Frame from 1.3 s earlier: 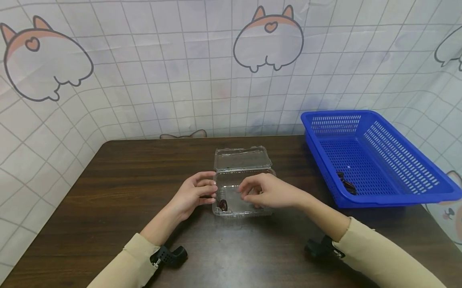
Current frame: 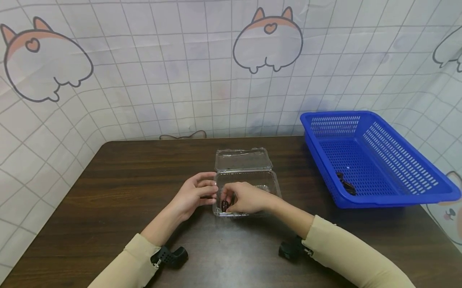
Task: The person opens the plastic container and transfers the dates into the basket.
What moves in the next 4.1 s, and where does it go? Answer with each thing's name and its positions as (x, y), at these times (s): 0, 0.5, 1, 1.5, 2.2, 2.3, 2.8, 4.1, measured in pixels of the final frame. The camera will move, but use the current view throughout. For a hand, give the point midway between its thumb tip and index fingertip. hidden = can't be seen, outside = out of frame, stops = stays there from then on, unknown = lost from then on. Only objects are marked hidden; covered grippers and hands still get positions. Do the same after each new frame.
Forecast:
dark red date: (224, 206) (228, 202) (242, 190) (261, 178) (294, 157) (300, 156) (320, 151) hidden
right hand: (225, 203) (227, 200) (240, 189) (259, 177) (289, 157) (294, 155) (315, 150) unknown

